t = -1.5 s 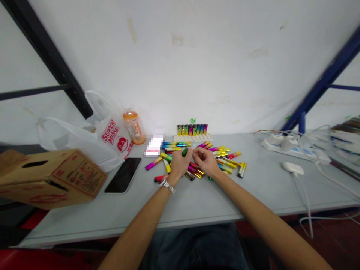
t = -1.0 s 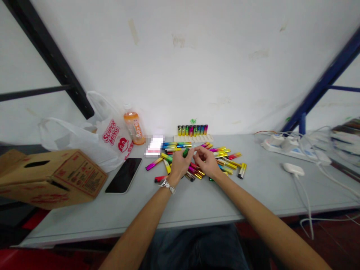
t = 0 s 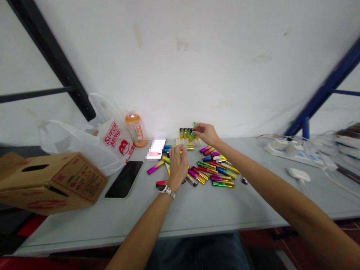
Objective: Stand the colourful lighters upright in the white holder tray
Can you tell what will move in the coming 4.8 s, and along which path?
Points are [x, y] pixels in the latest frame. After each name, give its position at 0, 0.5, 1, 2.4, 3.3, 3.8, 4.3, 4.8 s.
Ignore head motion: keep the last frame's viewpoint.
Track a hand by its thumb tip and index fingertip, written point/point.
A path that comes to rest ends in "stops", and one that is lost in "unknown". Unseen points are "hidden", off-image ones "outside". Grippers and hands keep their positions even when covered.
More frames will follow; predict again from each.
blue and gold lighter: hidden hidden hidden [188, 153] [191, 158] [191, 158] [190, 157] [196, 157]
left hand: [184, 148]/[186, 147] [183, 148]/[187, 154] [183, 148]/[188, 154] [194, 148]/[192, 155] [198, 156]/[192, 165] [201, 155]/[192, 166] [197, 155]/[193, 164] [198, 154]/[200, 161]
right hand: [192, 133]/[193, 131] [189, 131]/[188, 130] [188, 131]/[189, 130] [190, 158]/[192, 162] [197, 158]/[197, 162] [197, 158]/[200, 164] [197, 159]/[198, 163] [195, 155]/[199, 161]

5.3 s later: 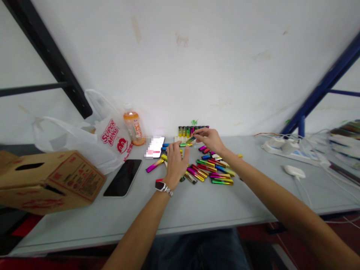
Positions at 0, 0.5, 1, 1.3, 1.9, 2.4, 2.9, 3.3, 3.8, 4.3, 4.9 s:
blue and gold lighter: [192, 139] [184, 132] stops
green and gold lighter: [186, 145] [186, 145] [186, 145] [186, 145] [192, 142] [204, 152] [205, 152] [206, 153] [203, 152] [202, 150] [204, 131]
left hand: [187, 147]/[184, 143] [186, 151]/[185, 154] [186, 152]/[185, 154] [183, 153]/[184, 154] [184, 152]/[184, 154] [186, 152]/[186, 155] stops
right hand: [194, 136]/[193, 135] [185, 129]/[182, 130] [184, 129]/[184, 130] [186, 143]/[182, 137] [190, 146]/[189, 145] [204, 142]/[202, 156] unknown

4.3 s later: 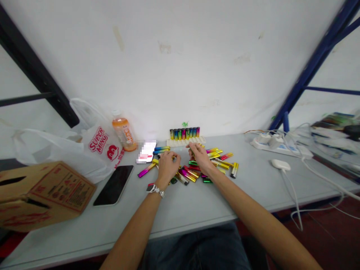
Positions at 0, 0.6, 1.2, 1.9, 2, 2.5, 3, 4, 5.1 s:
green and gold lighter: [191, 151] [194, 133] [192, 134] hidden hidden hidden hidden hidden hidden
magenta and gold lighter: hidden hidden hidden [194, 147] [193, 146] [184, 141] [194, 153] [193, 154] hidden
right hand: [190, 143]/[188, 149] [193, 131]/[191, 129] [192, 133]/[190, 128] [198, 151]/[194, 151] [197, 151]/[193, 150] [185, 135]/[185, 138] [186, 147]/[188, 158] [186, 148]/[189, 159] unknown

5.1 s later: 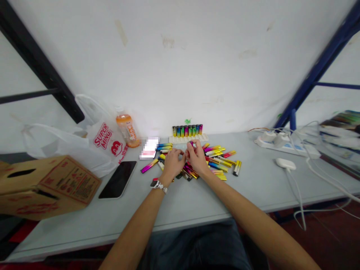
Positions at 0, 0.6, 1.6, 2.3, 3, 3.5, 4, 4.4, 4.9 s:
blue and gold lighter: hidden hidden hidden [189, 145] [197, 148] [198, 149] [199, 149] [198, 148] [196, 145]

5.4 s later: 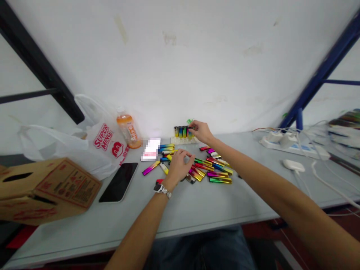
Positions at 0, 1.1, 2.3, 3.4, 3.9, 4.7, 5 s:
green and gold lighter: hidden hidden [199, 147] [202, 151] [201, 151] [201, 148] [198, 138]
right hand: [191, 130]/[188, 128] [192, 140]/[189, 133] [199, 138]/[194, 148] [202, 141]/[200, 156] [201, 145]/[198, 156] [198, 139]/[196, 143] [196, 134]/[196, 133]

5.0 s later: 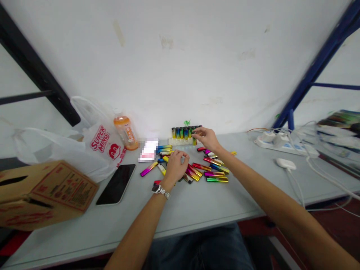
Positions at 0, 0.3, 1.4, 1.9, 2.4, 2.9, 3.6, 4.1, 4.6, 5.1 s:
green and gold lighter: [195, 139] [191, 132] [190, 132] [190, 132] [190, 132] [190, 132] [190, 132] [190, 132] [190, 132] hidden
red and gold lighter: hidden hidden [200, 148] [189, 149] [192, 149] [196, 150] [198, 150] [198, 150] [195, 147] [184, 134]
right hand: [193, 135]/[193, 134] [191, 130]/[190, 129] [201, 151]/[200, 148] [189, 149]/[189, 149] unknown

